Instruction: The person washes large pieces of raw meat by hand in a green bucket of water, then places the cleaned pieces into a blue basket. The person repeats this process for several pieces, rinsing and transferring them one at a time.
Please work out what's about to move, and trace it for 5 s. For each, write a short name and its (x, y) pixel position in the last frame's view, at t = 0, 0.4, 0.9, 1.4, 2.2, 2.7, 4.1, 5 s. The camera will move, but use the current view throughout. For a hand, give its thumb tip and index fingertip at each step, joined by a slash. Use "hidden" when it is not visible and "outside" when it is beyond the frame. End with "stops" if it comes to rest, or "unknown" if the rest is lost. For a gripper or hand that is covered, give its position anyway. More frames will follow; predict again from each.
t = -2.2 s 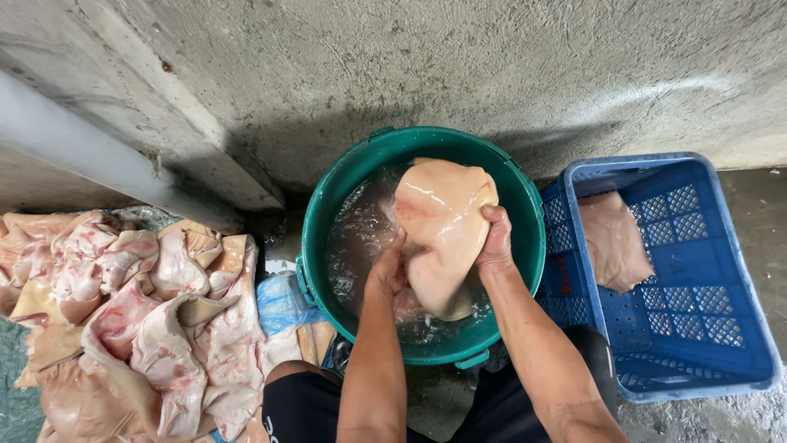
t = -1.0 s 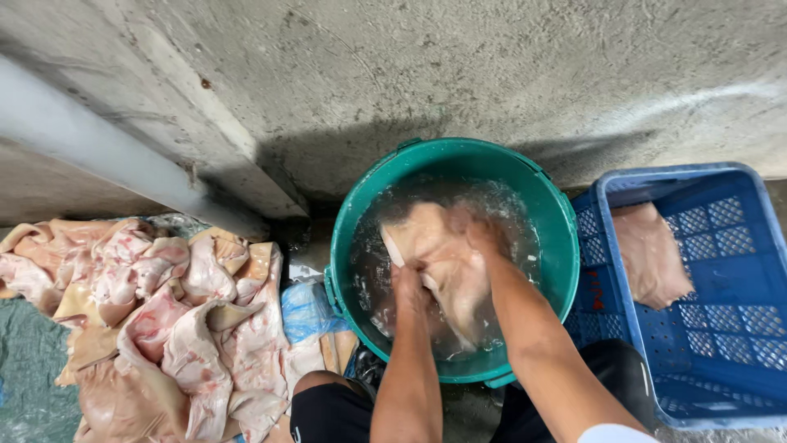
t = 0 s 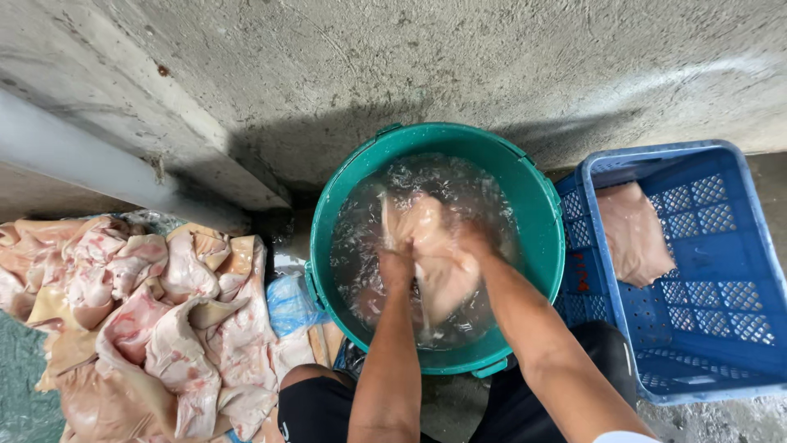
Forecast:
large slab of raw pork skin: (433, 252) (418, 246) (426, 235) (437, 251) (423, 211) (421, 216) (430, 231) (417, 241)
left hand: (409, 236)/(379, 245) (380, 222)/(384, 223) (436, 271)/(424, 253) (400, 238)/(387, 242) (404, 231)/(390, 228) (407, 242)/(387, 225) (425, 250)/(412, 237) (419, 268)/(419, 250)
right hand: (451, 207)/(468, 202) (416, 287)/(402, 242) (429, 227)/(435, 196) (415, 269)/(402, 234) (438, 203)/(462, 179) (434, 237)/(423, 203) (456, 271)/(454, 214) (446, 259)/(453, 225)

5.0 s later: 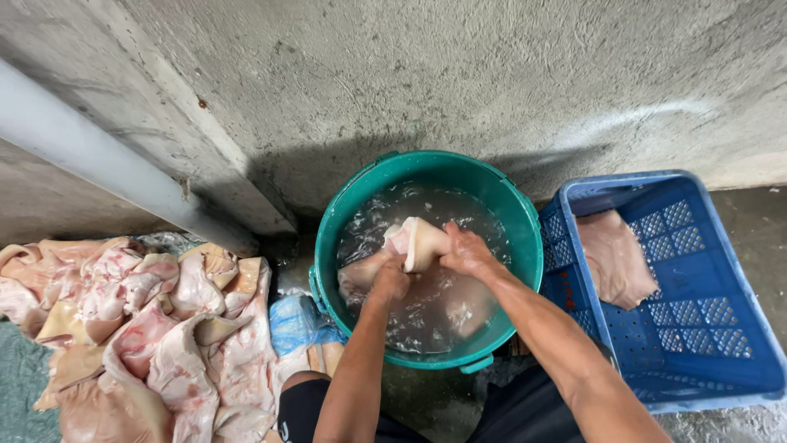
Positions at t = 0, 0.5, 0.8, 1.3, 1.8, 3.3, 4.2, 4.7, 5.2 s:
large slab of raw pork skin: (416, 246) (448, 217) (486, 207) (611, 193) outside (589, 220) (559, 232) (641, 199) (602, 225)
left hand: (417, 271)/(417, 256) (430, 229)/(410, 189) (450, 254)/(419, 181) (519, 238)/(511, 208) (648, 219)/(631, 184) (496, 245)/(469, 199) (480, 262)/(459, 211) (509, 225)/(486, 164) (514, 242)/(498, 192)
right hand: (442, 260)/(448, 230) (471, 221)/(470, 194) (516, 202)/(505, 170) (627, 203)/(625, 162) outside (583, 220)/(587, 185) (563, 232)/(566, 202) (612, 195)/(628, 159) (582, 226)/(588, 196)

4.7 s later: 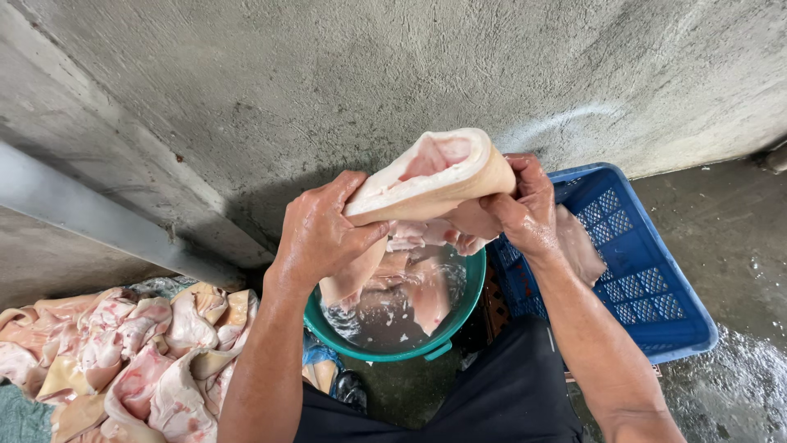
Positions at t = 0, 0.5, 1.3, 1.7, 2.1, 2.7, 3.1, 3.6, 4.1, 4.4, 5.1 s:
large slab of raw pork skin: (424, 194) (438, 220) (716, 225) outside (784, 372) (633, 308) (592, 329) (582, 333) (599, 330) stops
left hand: (391, 229)/(369, 184) (413, 244)/(396, 205) (655, 240)/(665, 187) (760, 305)/(781, 267) (756, 347)/(769, 314) (613, 306)/(602, 289) (560, 326)/(560, 302) (555, 331)/(579, 316) (574, 307)/(595, 270) (564, 294)/(572, 237) (378, 327)/(355, 280)
right hand: (488, 197)/(495, 168) (486, 227)/(487, 201) (765, 271)/outside outside outside (669, 335)/(678, 324) (628, 338)/(645, 327) (587, 320)/(614, 312) (594, 300)/(648, 288) (577, 272)/(645, 253) (407, 294)/(415, 271)

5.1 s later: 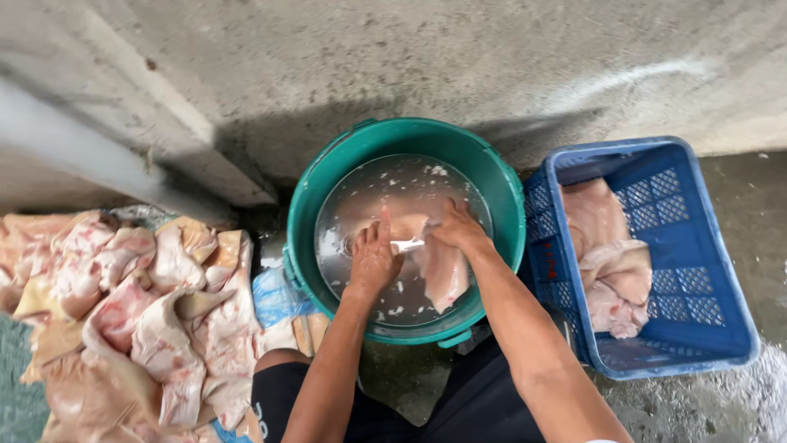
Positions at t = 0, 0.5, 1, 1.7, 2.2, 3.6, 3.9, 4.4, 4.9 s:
slab of raw pork skin: (421, 244) (396, 241) (381, 175) (384, 227) (396, 224) (411, 235) (404, 232) (383, 237) (408, 241)
left hand: (401, 259)/(382, 207) (396, 285)/(377, 234) (338, 224)/(357, 202) (382, 240)/(360, 236) (376, 247)/(365, 225) (411, 269)/(393, 246) (401, 273)/(406, 265) (402, 295)/(406, 290) (396, 303)/(400, 294)
right hand: (429, 230)/(440, 207) (417, 250)/(421, 236) (412, 159)/(402, 139) (390, 234)/(407, 205) (444, 263)/(448, 254) (430, 215)/(431, 216) (422, 260)/(423, 244) (391, 258)/(389, 241) (420, 220)/(434, 204)

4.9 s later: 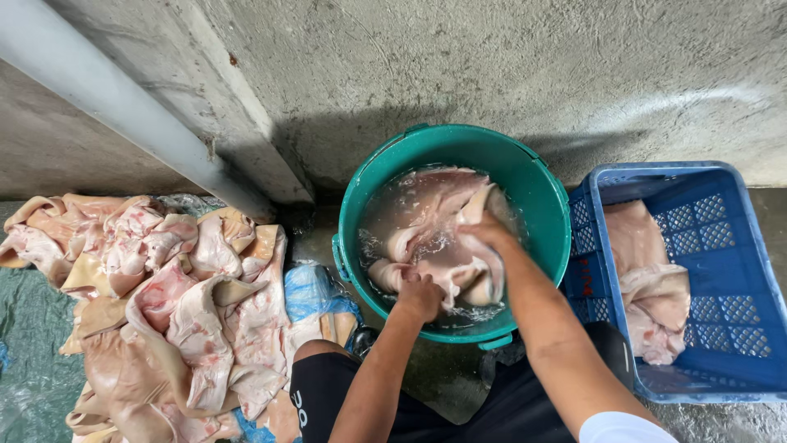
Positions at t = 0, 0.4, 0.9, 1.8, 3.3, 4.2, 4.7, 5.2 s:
slab of raw pork skin: (449, 246) (453, 242) (440, 239) (441, 221) (430, 248) (437, 246) (435, 250) (434, 262)
left hand: (436, 306)/(439, 298) (451, 272)/(419, 238) (408, 258)/(400, 232) (424, 227)/(422, 229) (421, 227)/(409, 219) (437, 246)/(440, 238) (420, 239)/(420, 233) (424, 251)/(424, 244)
right hand: (460, 227)/(474, 213) (454, 226)/(452, 220) (470, 225)/(485, 214) (461, 215)/(454, 210) (430, 223)/(430, 203) (437, 215)/(436, 208) (457, 218)/(463, 198) (431, 216)/(434, 221)

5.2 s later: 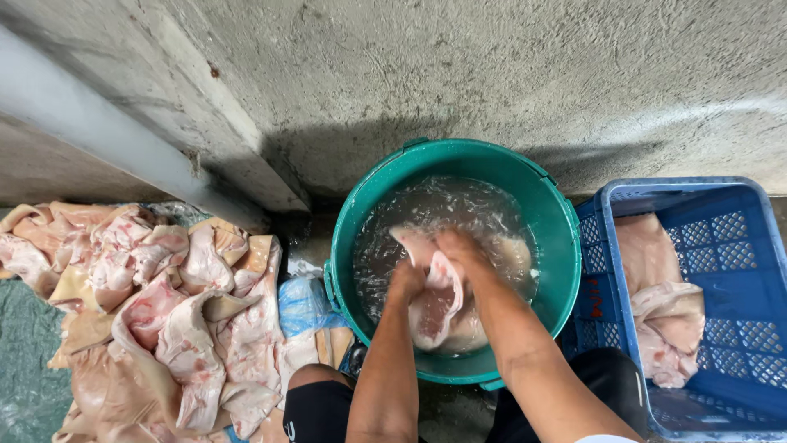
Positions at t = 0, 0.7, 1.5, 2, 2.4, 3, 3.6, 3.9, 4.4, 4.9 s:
slab of raw pork skin: (435, 281) (434, 262) (445, 239) (433, 249) (431, 234) (444, 242) (429, 234) (428, 239) (435, 239) (420, 235)
left hand: (425, 269)/(425, 261) (419, 251)/(423, 242) (446, 255)/(430, 263) (429, 262)/(417, 253) (409, 223)/(412, 225) (446, 270)/(428, 254) (408, 232)/(422, 235) (403, 234)/(418, 247) (396, 229)/(417, 220) (414, 239)/(423, 238)
right hand: (434, 233)/(436, 237) (426, 243)/(420, 228) (460, 201)/(466, 200) (431, 239)/(432, 224) (446, 241)/(453, 224) (468, 232)/(474, 224) (428, 254)/(428, 228) (429, 245)/(439, 217) (457, 213)/(454, 208) (428, 194)/(435, 181)

